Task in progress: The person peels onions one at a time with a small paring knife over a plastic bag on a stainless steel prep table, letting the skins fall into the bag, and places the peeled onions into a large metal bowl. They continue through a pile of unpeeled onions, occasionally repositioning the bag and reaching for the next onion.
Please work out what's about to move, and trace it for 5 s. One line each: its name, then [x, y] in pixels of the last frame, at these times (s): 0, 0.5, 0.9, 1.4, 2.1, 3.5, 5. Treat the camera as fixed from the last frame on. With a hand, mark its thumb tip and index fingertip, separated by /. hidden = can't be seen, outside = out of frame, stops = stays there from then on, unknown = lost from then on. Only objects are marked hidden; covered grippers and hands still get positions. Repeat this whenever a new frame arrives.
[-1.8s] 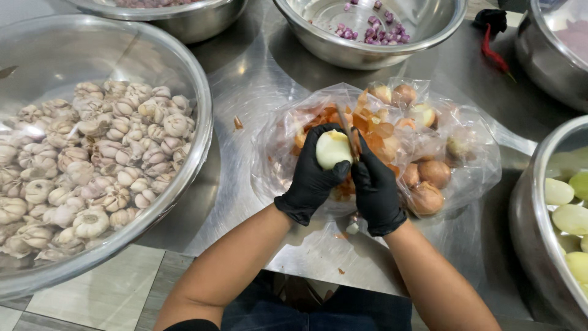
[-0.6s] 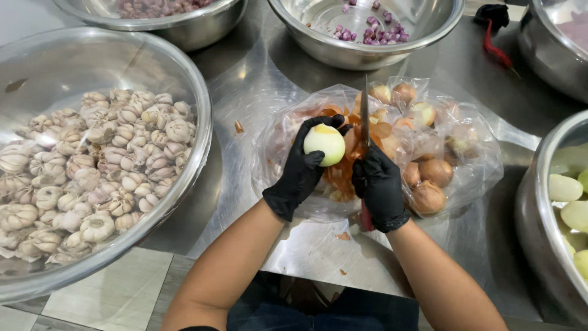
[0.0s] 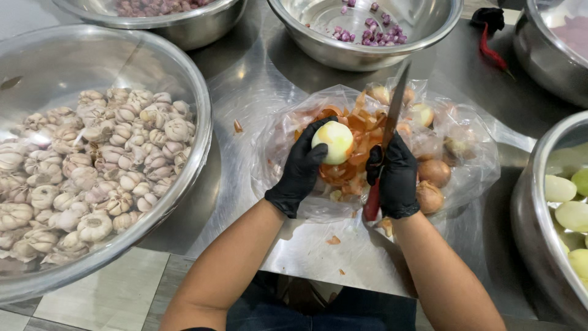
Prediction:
red-handled knife: [388, 138] [346, 155] [383, 140] [338, 166] [336, 166] [347, 169] [391, 137]
left hand: [325, 148]/[332, 124] [333, 149]/[323, 120] [321, 147]/[322, 118] [338, 160]/[319, 124] [337, 159]/[319, 123] [347, 171]/[340, 131] [331, 154]/[325, 121]
right hand: [388, 140]/[375, 138] [351, 176]/[360, 139] [385, 146]/[374, 151] [346, 177]/[349, 132] [352, 176]/[354, 135] [359, 172]/[363, 128] [375, 141]/[397, 114]

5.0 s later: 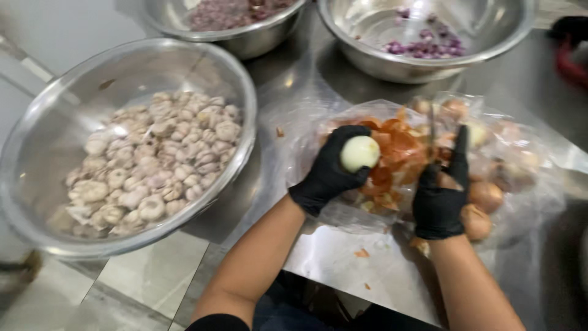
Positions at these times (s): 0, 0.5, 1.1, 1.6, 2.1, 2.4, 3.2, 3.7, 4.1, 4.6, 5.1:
pale peeled onion: [360, 154] [345, 148] outside hidden hidden hidden hidden hidden hidden hidden hidden
red-handled knife: [432, 156] [390, 153] [378, 160] [351, 152] [350, 156] [350, 156] [368, 165] [414, 151] [443, 177] [442, 204] [462, 156]
clump of onion skin: hidden hidden hidden hidden hidden hidden hidden [422, 229] [422, 229] [422, 229] [402, 195]
left hand: [368, 168]/[364, 135] [359, 149]/[340, 115] outside outside/[265, 309] [162, 300]/[168, 288] [190, 273]/[183, 267] [235, 296]/[237, 303] outside [337, 307]/[339, 272] [369, 223]/[368, 218] [400, 217]/[404, 198]
right hand: [417, 159]/[443, 132] [382, 166]/[406, 137] [371, 171]/[392, 137] [363, 166]/[378, 140] [391, 152]/[395, 142] [407, 156]/[411, 144] [390, 209]/[400, 188] [435, 176]/[441, 165] [440, 220]/[443, 218] [430, 233]/[439, 224] [424, 185]/[427, 166]

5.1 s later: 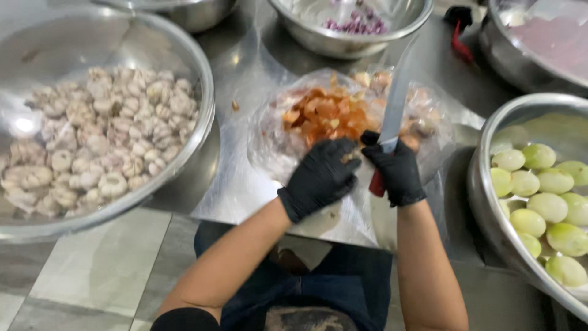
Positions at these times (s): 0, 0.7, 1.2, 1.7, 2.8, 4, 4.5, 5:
red-handled knife: [393, 120] [391, 130] [492, 160] [472, 172] [330, 201] [307, 241] [384, 108] [484, 215]
plastic bag of onion skins: [314, 124] [314, 124] [335, 134] [331, 129] stops
clump of onion skin: [350, 157] [359, 134] hidden hidden hidden hidden hidden hidden
piece of brown onion skin: hidden hidden hidden hidden [210, 127] [210, 127] [281, 116] [347, 105]
left hand: [351, 173]/[353, 157] [350, 157]/[364, 139] [326, 132]/[325, 124] [332, 147]/[329, 133] [289, 204]/[290, 191] [237, 219]/[241, 207] [236, 166]/[239, 166] [330, 154]/[343, 131]
right hand: [367, 147]/[368, 131] [358, 156]/[363, 159] [411, 163]/[423, 167] [406, 195]/[421, 177] [336, 223]/[339, 196] [330, 251]/[331, 237] [377, 146]/[382, 131] [436, 227]/[434, 224]

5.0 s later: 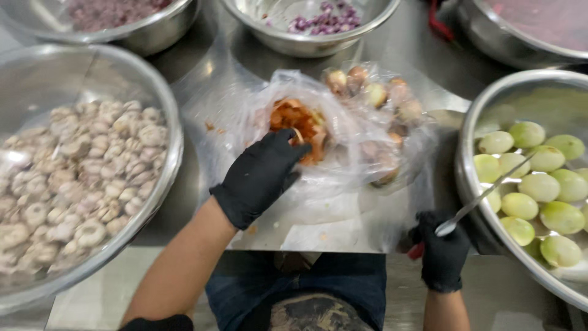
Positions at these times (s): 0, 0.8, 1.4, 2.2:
red-handled knife: [470, 207] [427, 251] [421, 262] [426, 259]
plastic bag of unpeeled onions: [384, 115] [384, 115] [386, 128] [402, 129]
left hand: [300, 172]/[311, 147] [391, 118]/[404, 111] [369, 122]/[382, 121] [386, 95]/[378, 89]
right hand: [425, 221]/[423, 217] [400, 251]/[408, 248] [396, 254]/[406, 256] [400, 252]/[409, 253]

